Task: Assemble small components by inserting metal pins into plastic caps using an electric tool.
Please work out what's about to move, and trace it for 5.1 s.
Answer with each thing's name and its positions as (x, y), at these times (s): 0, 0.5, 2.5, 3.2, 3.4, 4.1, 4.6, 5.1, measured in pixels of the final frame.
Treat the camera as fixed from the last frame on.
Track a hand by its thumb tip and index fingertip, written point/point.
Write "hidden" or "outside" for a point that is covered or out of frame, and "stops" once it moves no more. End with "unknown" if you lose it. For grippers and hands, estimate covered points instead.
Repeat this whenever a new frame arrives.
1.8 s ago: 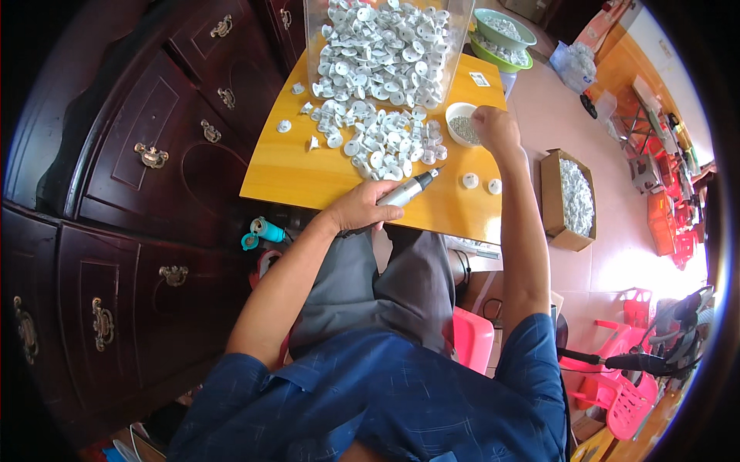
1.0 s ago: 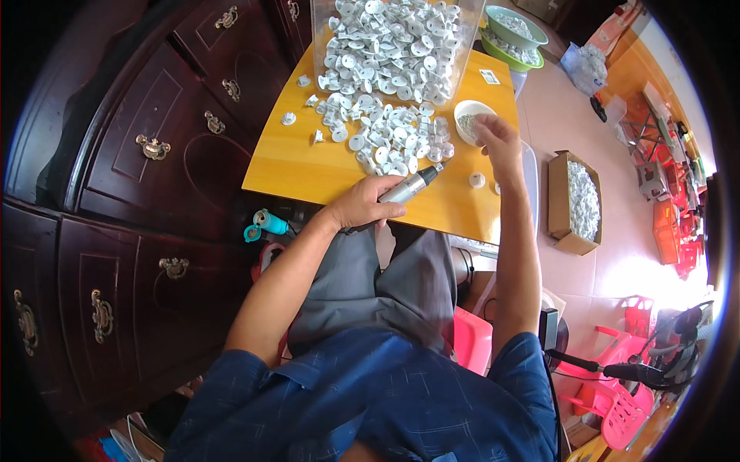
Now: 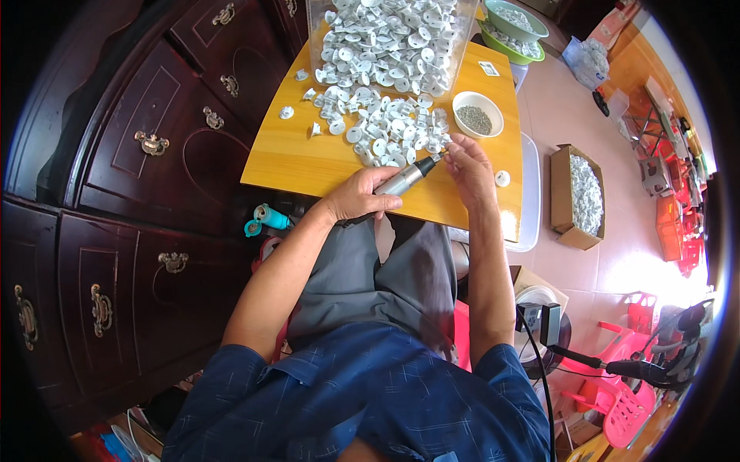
silver electric screwdriver: (406, 178) (403, 175) (408, 181) (406, 182) (408, 184) (410, 218) (405, 247) (401, 238)
white plastic cap: hidden (446, 142) (455, 159) (452, 174) (456, 172) (469, 164) stops
small metal pin: (445, 152) hidden hidden hidden (450, 157) (459, 203) (447, 223) (435, 192)
left hand: (401, 203)/(411, 178) (401, 199)/(409, 173) (404, 200)/(412, 183) (402, 204)/(413, 176) (403, 205)/(413, 178) (395, 238)/(417, 210) (398, 273)/(409, 240) (399, 270)/(408, 232)
right hand: (452, 145)/(452, 136) (442, 147)/(450, 131) (451, 161)/(451, 150) (457, 152)/(452, 146) (457, 154)/(455, 149) (464, 204)/(465, 198) (453, 215)/(453, 210) (471, 175)/(473, 165)

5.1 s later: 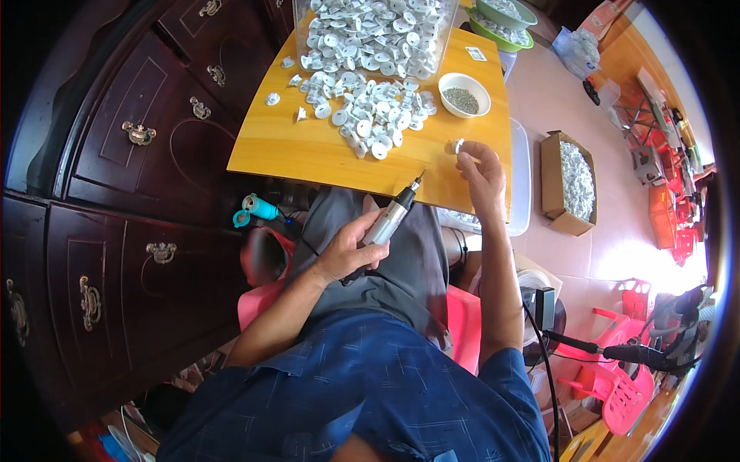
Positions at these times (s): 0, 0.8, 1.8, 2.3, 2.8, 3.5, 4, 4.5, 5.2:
silver electric screwdriver: (390, 219) (390, 216) (397, 204) (397, 204) (392, 206) (381, 200) (326, 199) (334, 199) (333, 197)
white plastic cap: (458, 146) (453, 147) (432, 158) (432, 159) (429, 161) (438, 158) (486, 141) (484, 166) (484, 166)
left hand: (388, 251)/(396, 214) (385, 249)/(393, 208) (401, 234)/(397, 198) (400, 234)/(398, 198) (396, 228)/(400, 204) (383, 226)/(386, 192) (331, 231)/(327, 187) stops
right hand: (460, 156)/(462, 147) (454, 149)/(456, 137) (428, 160)/(430, 148) (428, 161)/(429, 151) (423, 163)/(424, 152) (435, 157)/(435, 148) (484, 145)/(486, 134) (454, 100)/(455, 98) (460, 100)/(462, 98)

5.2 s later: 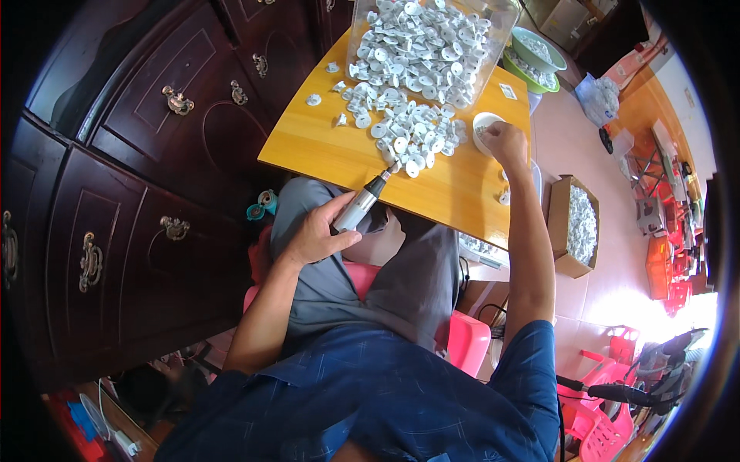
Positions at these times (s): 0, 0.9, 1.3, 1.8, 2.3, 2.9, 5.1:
silver electric screwdriver: (360, 206) (371, 217) (371, 222) (371, 223) (364, 210) (364, 212) (371, 217)
white plastic cap: hidden hidden hidden hidden (423, 163) (418, 169) (417, 181)
small metal pin: hidden (418, 177) (414, 189) (414, 190) (402, 166) (400, 173) hidden
left hand: (356, 236)/(358, 193) (366, 251)/(374, 207) (368, 255)/(376, 212) (368, 254)/(377, 213) (363, 239)/(366, 198) (363, 240)/(366, 201) (369, 241)/(378, 216)
right hand: (489, 134)/(490, 132) (428, 177)/(426, 173) (421, 181)/(421, 177) (423, 182)/(422, 176) (420, 168)/(424, 158) (416, 175)/(416, 163) (414, 187)/(414, 175)

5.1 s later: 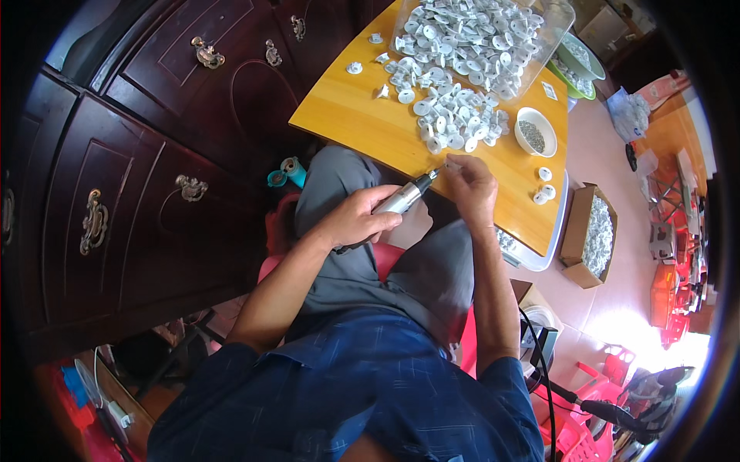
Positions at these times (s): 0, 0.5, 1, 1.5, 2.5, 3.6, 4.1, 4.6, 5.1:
silver electric screwdriver: (405, 196) (412, 194) (418, 190) (394, 188) (379, 180) (383, 184) (383, 188) (376, 175) (379, 178)
white plastic cap: (453, 165) (456, 160) (459, 159) (485, 162) (527, 174) stops
small metal pin: hidden hidden hidden hidden hidden (435, 153) (433, 161) (422, 138) (427, 141)
left hand: (400, 221)/(411, 197) (412, 211)/(419, 198) (418, 203)/(418, 205) (393, 213)/(402, 181) (373, 210)/(383, 171) (375, 216)/(389, 172) (375, 219)/(388, 176) (373, 206)/(382, 167) (374, 208)/(385, 168)
right hand: (449, 171)/(451, 159) (452, 165)/(454, 154) (453, 163)/(454, 152) (482, 163)/(485, 156) (521, 134)/(523, 131) (441, 153)/(440, 152) (441, 154)/(441, 149) (432, 148)/(442, 142) (440, 145)/(444, 139)

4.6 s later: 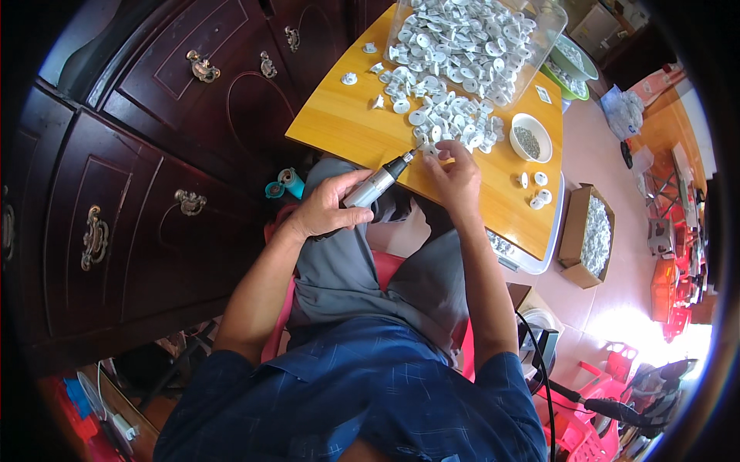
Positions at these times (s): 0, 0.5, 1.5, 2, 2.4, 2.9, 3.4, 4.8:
white plastic cap: (443, 152) (443, 156) (436, 161) (434, 163) (433, 163) (491, 180) hidden (530, 200)
right hand: (429, 158)/(439, 151) (438, 154)/(441, 148) (430, 160)/(432, 152) (427, 164)/(430, 154) (426, 166)/(429, 157) (482, 176)/(484, 170) (518, 134)/(519, 133) (463, 160)/(463, 161)

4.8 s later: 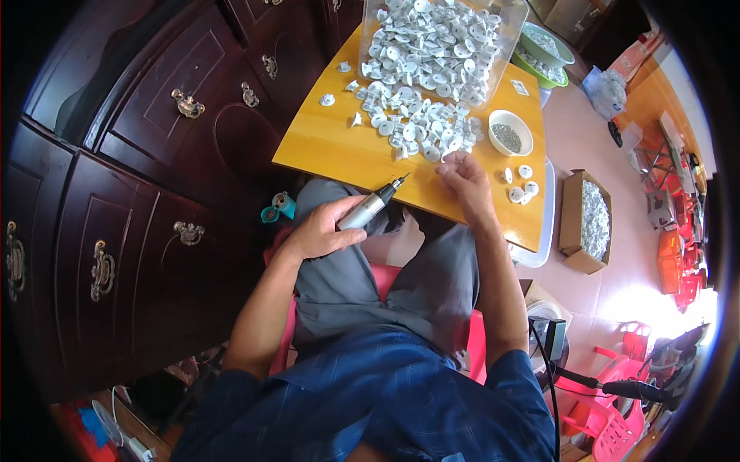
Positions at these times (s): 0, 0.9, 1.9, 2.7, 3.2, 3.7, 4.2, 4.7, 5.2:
white plastic cap: hidden (447, 156) (447, 156) (447, 156) (442, 163) (427, 175) stops
right hand: (444, 164)/(444, 165) (422, 171)/(422, 168) (420, 172)/(420, 167) (452, 162)/(460, 149) (438, 166)/(439, 154) (424, 179)/(427, 165) stops

